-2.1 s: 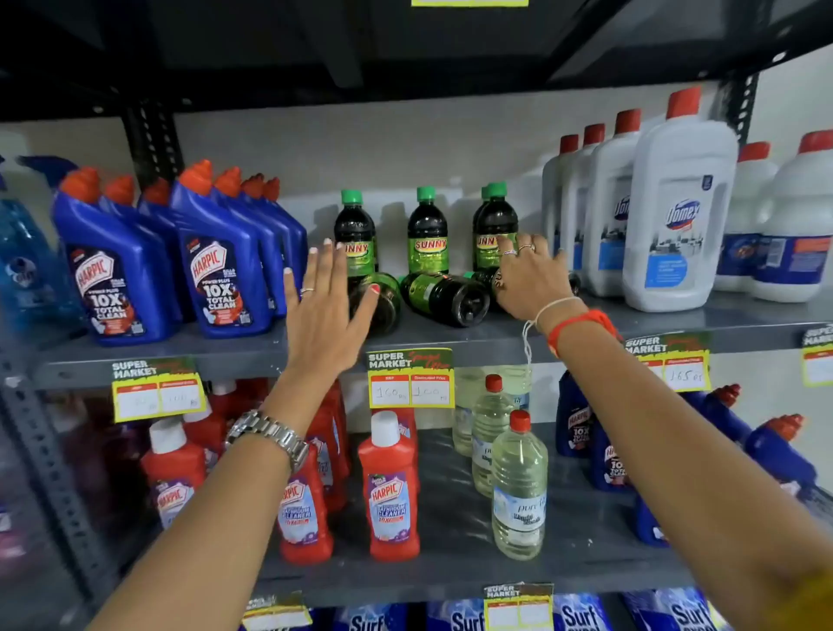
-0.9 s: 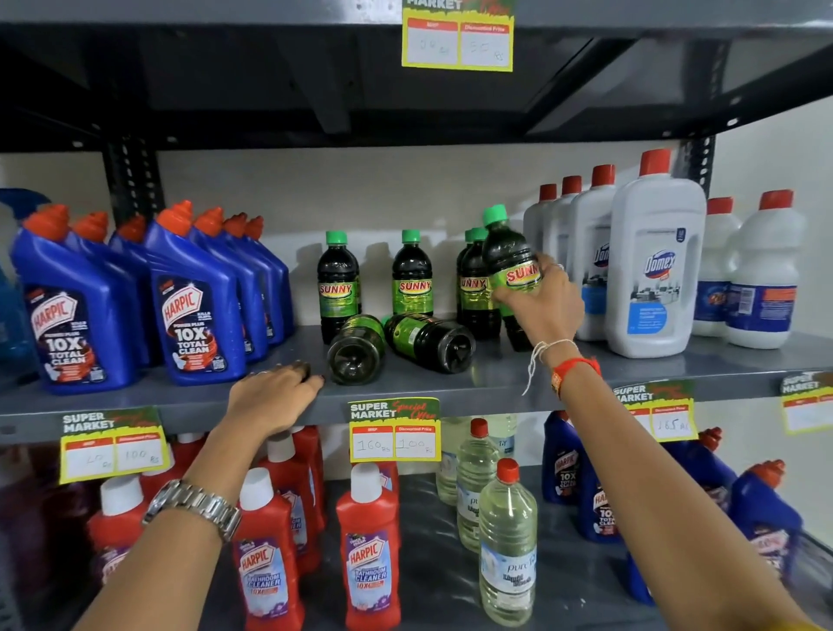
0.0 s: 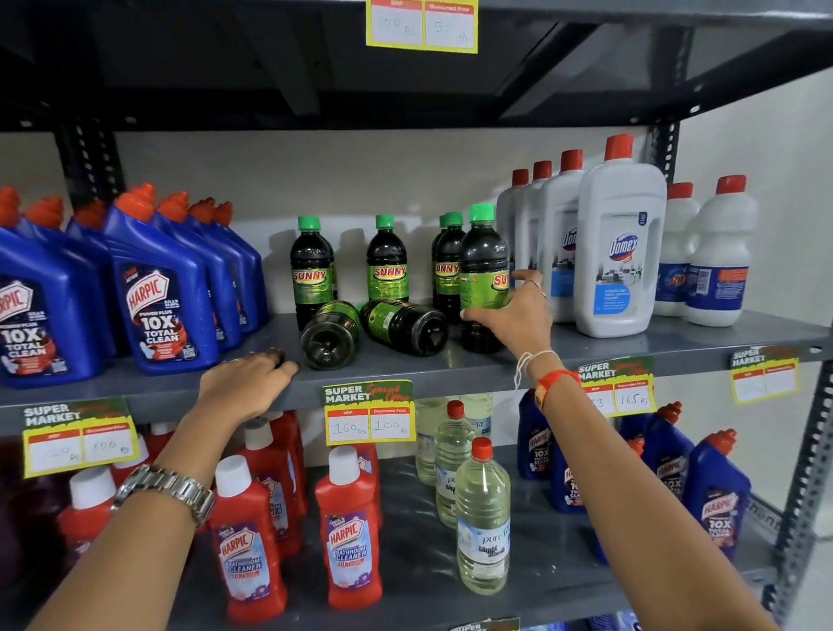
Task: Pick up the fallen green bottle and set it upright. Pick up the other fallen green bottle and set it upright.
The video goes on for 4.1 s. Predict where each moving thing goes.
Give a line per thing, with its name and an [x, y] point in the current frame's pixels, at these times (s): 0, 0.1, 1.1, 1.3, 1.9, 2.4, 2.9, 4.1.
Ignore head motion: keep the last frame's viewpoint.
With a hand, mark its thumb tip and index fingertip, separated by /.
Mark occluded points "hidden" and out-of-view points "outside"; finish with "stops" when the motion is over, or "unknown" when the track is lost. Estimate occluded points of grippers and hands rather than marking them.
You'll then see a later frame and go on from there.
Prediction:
dark Sunny bottle with green cap and label: [405, 327] [405, 327] [405, 327] [405, 327] [392, 327] [387, 318] [395, 285] [402, 286]
right hand: [459, 310]/[511, 280] [462, 312]/[509, 282] [468, 329]/[494, 291] [466, 326]/[501, 290] [379, 317]/[386, 296] [378, 314]/[394, 293] [366, 287]/[422, 251] [378, 326]/[429, 301]

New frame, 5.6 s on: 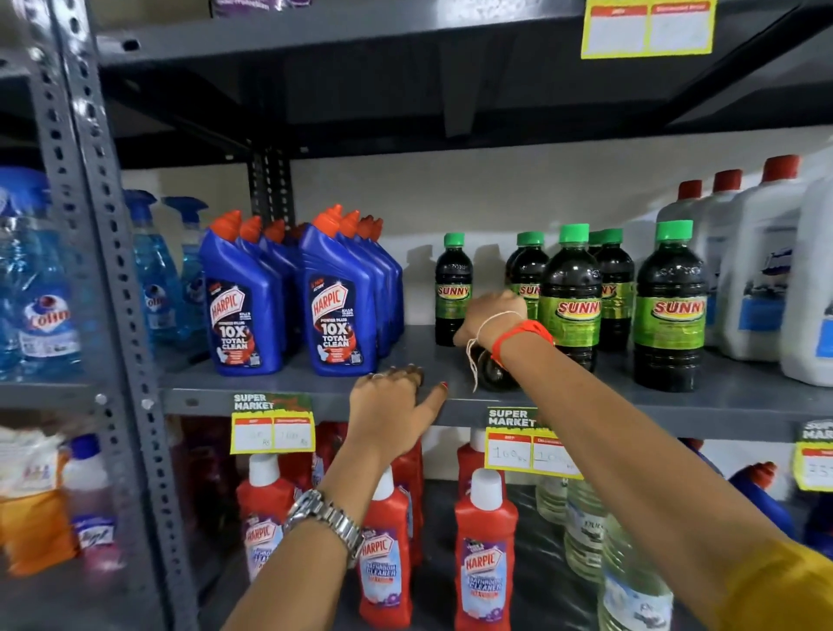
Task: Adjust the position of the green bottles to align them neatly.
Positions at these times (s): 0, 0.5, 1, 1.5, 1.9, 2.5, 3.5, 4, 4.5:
dark Sunny bottle with green cap and label: [495, 358] [463, 297] [461, 305] [466, 306] stops
left hand: [442, 385]/[419, 388] [442, 384]/[420, 373] [442, 383]/[420, 374] [442, 383]/[419, 374] [442, 384]/[421, 371] [442, 384]/[421, 367] [485, 366]/[458, 342] [484, 368]/[410, 335] [455, 383]/[411, 393]
right hand: [460, 332]/[480, 314] [437, 307]/[479, 263] [430, 343]/[485, 299] [431, 341]/[490, 307] [446, 344]/[472, 317] [453, 345]/[500, 303] [543, 362]/[579, 335] [637, 333]/[687, 302] [629, 368]/[682, 336]

